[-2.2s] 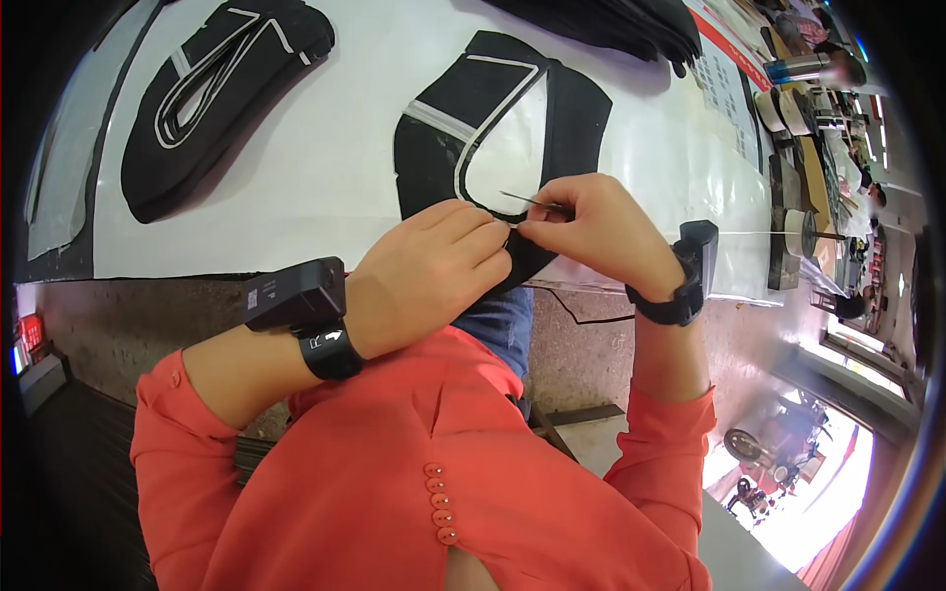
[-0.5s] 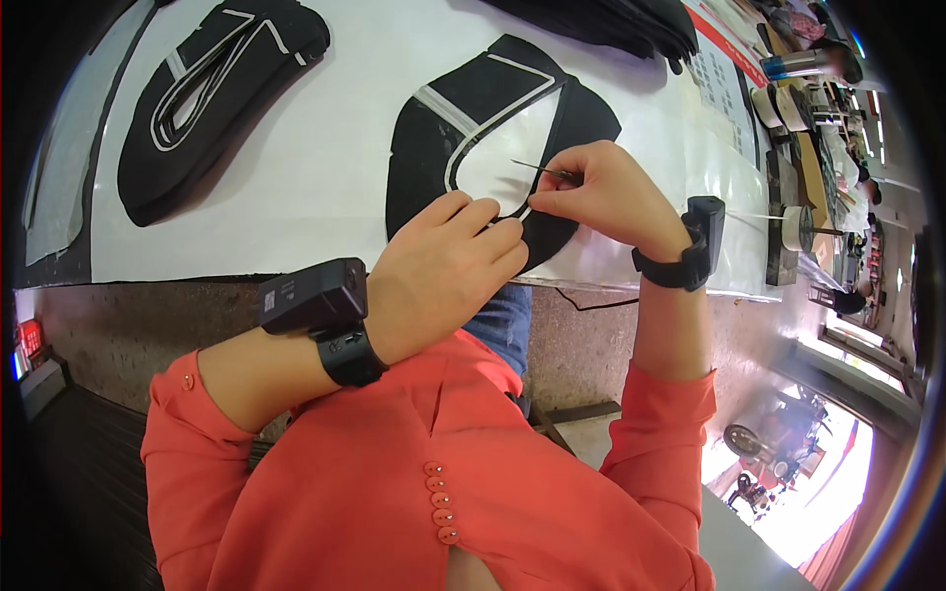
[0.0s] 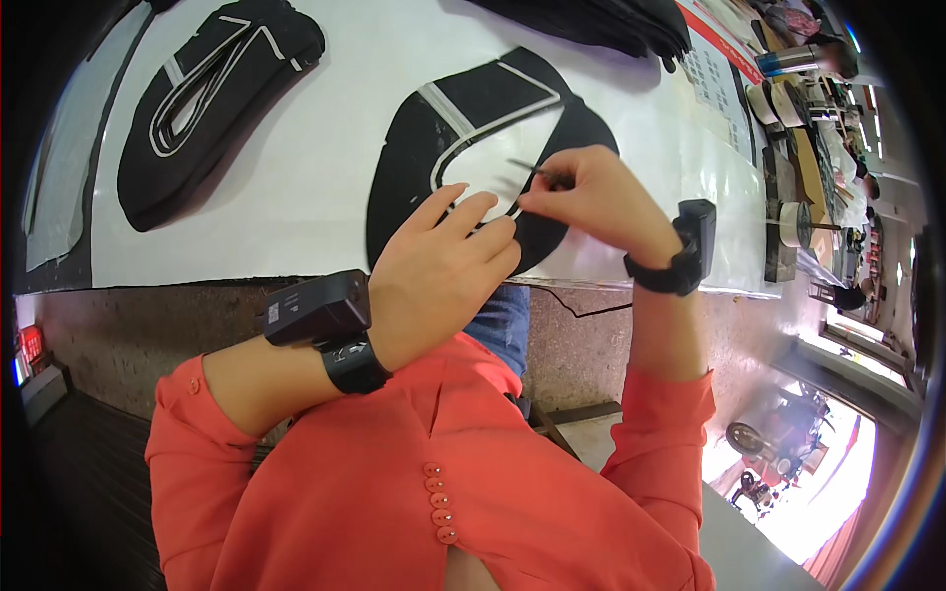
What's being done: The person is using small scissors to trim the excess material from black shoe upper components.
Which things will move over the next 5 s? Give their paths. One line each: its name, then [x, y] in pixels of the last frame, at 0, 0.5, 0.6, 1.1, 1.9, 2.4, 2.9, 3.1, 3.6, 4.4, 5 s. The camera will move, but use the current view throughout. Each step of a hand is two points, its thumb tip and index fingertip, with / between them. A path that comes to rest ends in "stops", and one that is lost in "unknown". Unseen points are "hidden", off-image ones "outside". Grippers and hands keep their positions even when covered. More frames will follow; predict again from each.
small black thread scissors: [547, 173] [546, 168] [555, 161] [530, 187] [544, 175] [586, 152] [579, 149] [602, 149] [598, 143] [591, 253] [604, 240]
black shoe upper with white trim: [485, 151] [470, 154] [470, 154] [449, 165] [448, 166] [449, 165] [446, 152] [447, 147] [450, 135] [454, 129] [459, 131]
thin white tape strip: [742, 222] [739, 214] [742, 213] [731, 222] [739, 219] [748, 220] [751, 218] [754, 221] [752, 214] [722, 223] [694, 225]
left hand: [489, 268]/[499, 250] [482, 274]/[493, 256] [484, 276]/[495, 258] [459, 284]/[486, 256] [469, 280]/[491, 254] [481, 268]/[498, 248] [517, 235]/[529, 220] [521, 227]/[532, 212] [534, 202]/[553, 189] [533, 201]/[572, 187] [531, 202]/[573, 187]
right hand: [529, 200]/[544, 200] [530, 192]/[544, 192] [535, 188]/[551, 188] [516, 211]/[527, 211] [529, 199]/[546, 202] [563, 177]/[575, 183] [559, 173]/[576, 181] [576, 170]/[582, 173] [575, 161]/[584, 162] [602, 245]/[591, 218] [593, 237]/[618, 251]

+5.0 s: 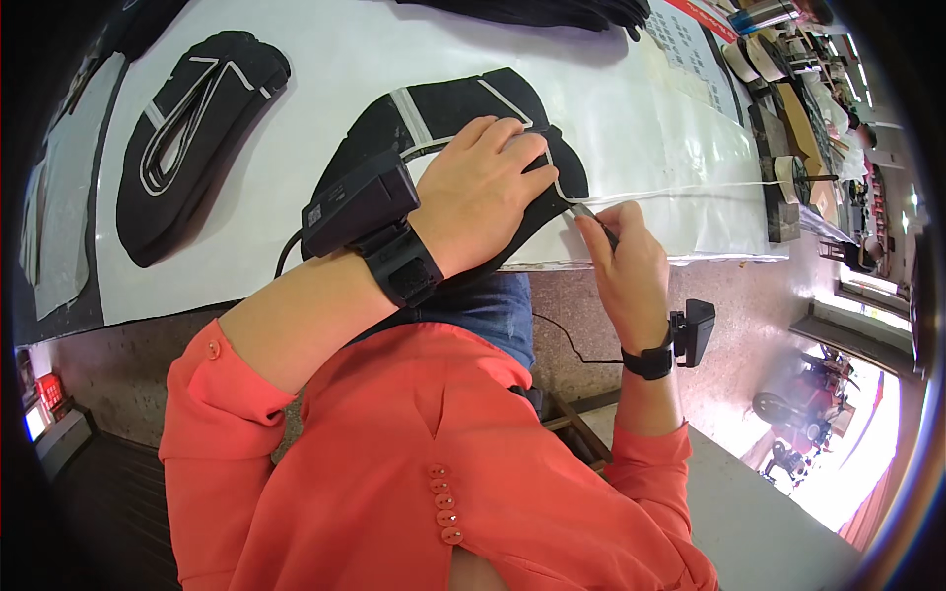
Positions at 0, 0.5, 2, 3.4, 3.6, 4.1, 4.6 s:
small black thread scissors: [590, 219] [609, 200] [495, 217] [488, 235] [491, 233] [504, 221] [652, 191]
black shoe upper with white trim: [432, 133] [435, 130] [192, 141] stops
black U-shaped shoe upper: hidden hidden outside outside outside hidden [435, 162]
thin white tape strip: [680, 191] [694, 183] [694, 183] [694, 183] [694, 183] [694, 183] [716, 178]
left hand: [510, 191]/[548, 169] [521, 198]/[557, 193] [125, 181]/[116, 155] outside outside outside [380, 233]/[406, 213]
right hand: [577, 217]/[606, 228] [610, 198]/[613, 210] [474, 222]/[478, 206] [472, 245]/[477, 219] [477, 245]/[480, 219] [481, 233]/[485, 209] [620, 171]/[612, 196]

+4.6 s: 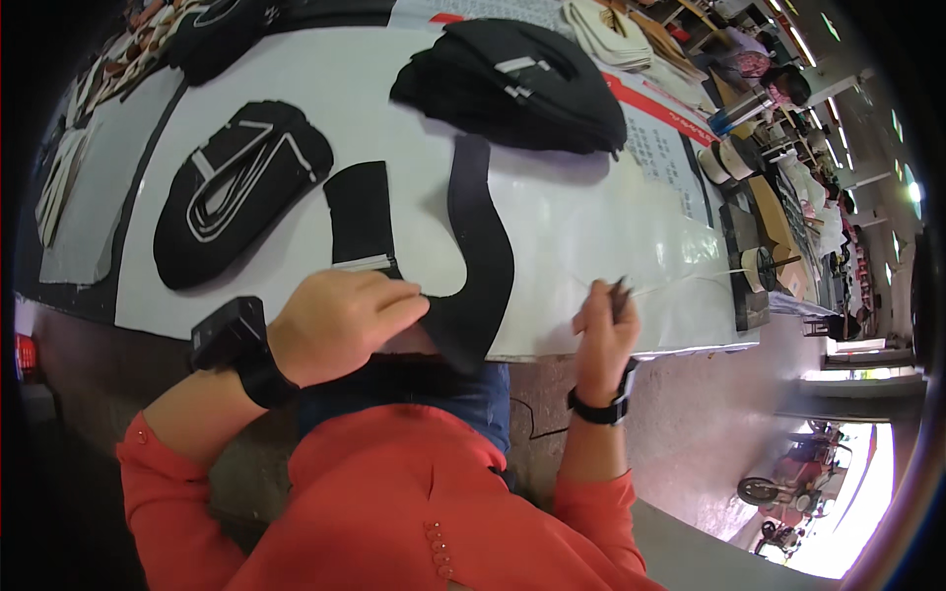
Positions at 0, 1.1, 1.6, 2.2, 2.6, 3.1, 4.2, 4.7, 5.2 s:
small black thread scissors: [618, 297] [415, 202] [427, 242] [446, 228] [434, 245] [435, 230] [471, 346] [446, 354] [486, 342]
black U-shaped shoe upper: [443, 266] [469, 316] [448, 315] [457, 312] [455, 312] [451, 309] [461, 300] [463, 298] [475, 281]
thin white tape strip: [677, 281] [376, 207] [401, 272] [426, 278] [415, 292] [417, 283] [447, 291] [611, 318] [636, 293]
left hand: [393, 316]/[416, 303] [429, 379]/[443, 345] [379, 292]/[371, 258] [379, 345]/[382, 306] [382, 347]/[383, 309] [387, 346]/[394, 307] [401, 318]/[412, 297] [395, 316]/[419, 289] [409, 339]/[424, 298]
right hand: [592, 280]/[584, 302] [401, 221]/[406, 212] [415, 283]/[429, 283] [439, 257]/[452, 261] [427, 273]/[437, 271] [432, 258]/[441, 254] [473, 345]/[457, 307] [440, 370]/[447, 309] [493, 355]/[479, 306]

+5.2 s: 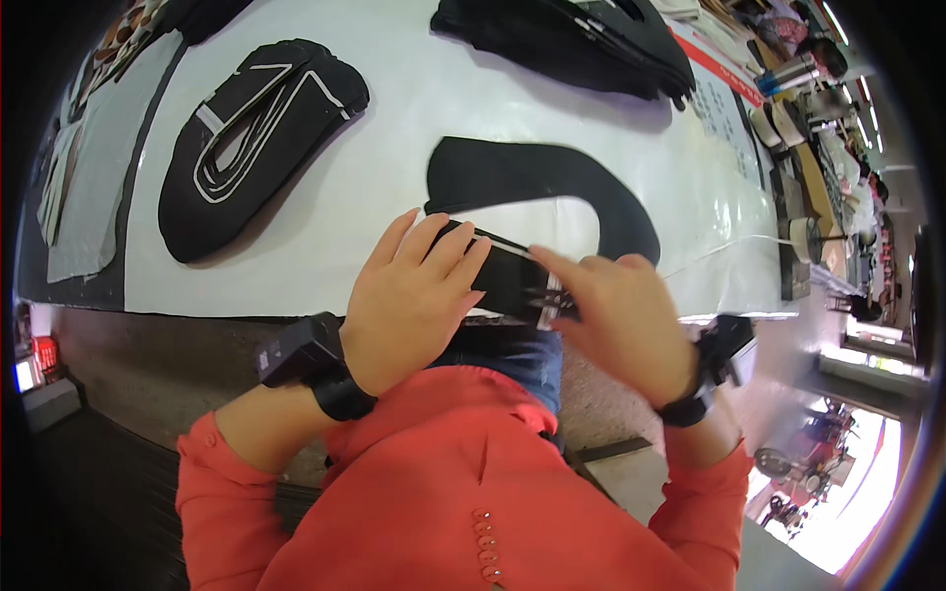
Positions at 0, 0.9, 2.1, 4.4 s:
small black thread scissors: [553, 298] [563, 232] [584, 244] [575, 248]
black U-shaped shoe upper: [540, 229] [520, 234] [522, 239] [539, 237]
thin white tape strip: [709, 251] [757, 265] [729, 271] [761, 258]
left hand: [464, 295]/[484, 249] [444, 299]/[471, 270] [521, 312]/[547, 294] [517, 305]/[542, 301]
right hand: [560, 312]/[546, 257] [542, 257]/[553, 259] [578, 270]/[587, 271] [573, 273]/[587, 266]

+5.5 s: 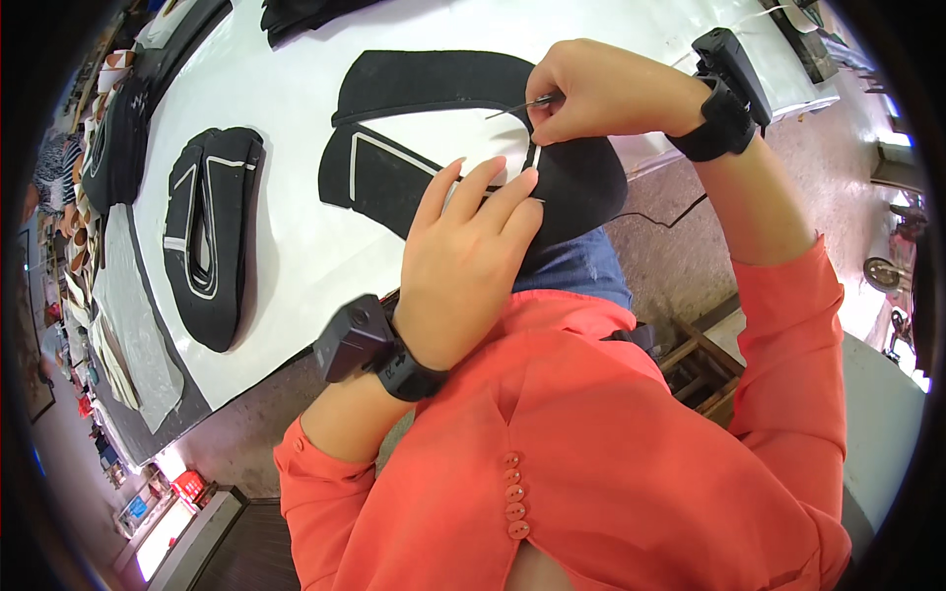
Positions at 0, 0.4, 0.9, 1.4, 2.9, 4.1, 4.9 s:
small black thread scissors: [529, 103] [519, 148] [523, 145] [522, 141] [524, 123] [521, 118] [542, 102]
thin white tape strip: [754, 18] [747, 52] [743, 50] [742, 34] [758, 22] [746, 19] [760, 18]
left hand: [509, 233]/[527, 213] [458, 254]/[460, 214] [506, 238]/[513, 216] [498, 232]/[516, 212] [503, 229]/[528, 202] [518, 234]/[522, 217] [514, 230]/[519, 211]
right hand: [546, 135]/[561, 119] [529, 173]/[549, 164] [531, 172]/[548, 170] [538, 165]/[552, 158] [537, 153]/[553, 135] [536, 148]/[550, 127] [547, 135]/[564, 122]

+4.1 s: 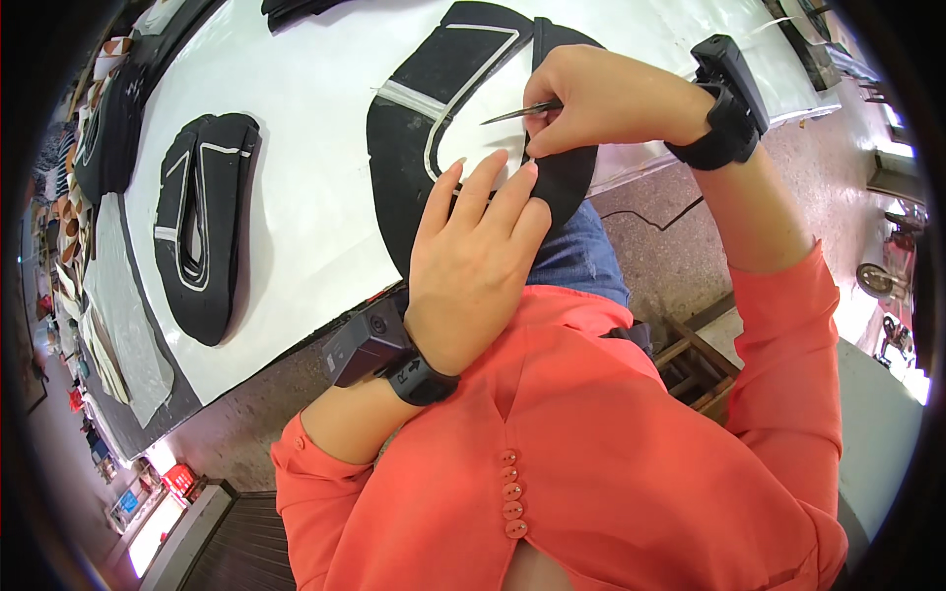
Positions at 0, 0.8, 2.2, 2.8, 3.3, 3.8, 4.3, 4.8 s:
small black thread scissors: [529, 111] [551, 96] [567, 63] [546, 103] [571, 68] [564, 66] [616, 79] [608, 180]
black U-shaped shoe upper: [476, 133] [474, 135] [476, 136] [455, 144] [454, 133] [445, 118] [439, 114] [435, 112]
thin white tape strip: [761, 28] [776, 29] [756, 17] [773, 32] [778, 30] [768, 37] [756, 44] [750, 69]
left hand: [522, 229]/[527, 211] [519, 225]/[525, 205] [524, 222]/[531, 197] [501, 213]/[530, 189] [513, 197]/[536, 177] [532, 160]/[549, 145] [528, 159]/[549, 134] [529, 156]/[569, 128]
right hand: [543, 142]/[558, 122] [557, 130]/[573, 117] [563, 102]/[586, 97] [552, 141]/[569, 134] [562, 103]/[582, 100] [565, 101]/[583, 101] [606, 92]/[609, 81] [632, 165]/[616, 152]

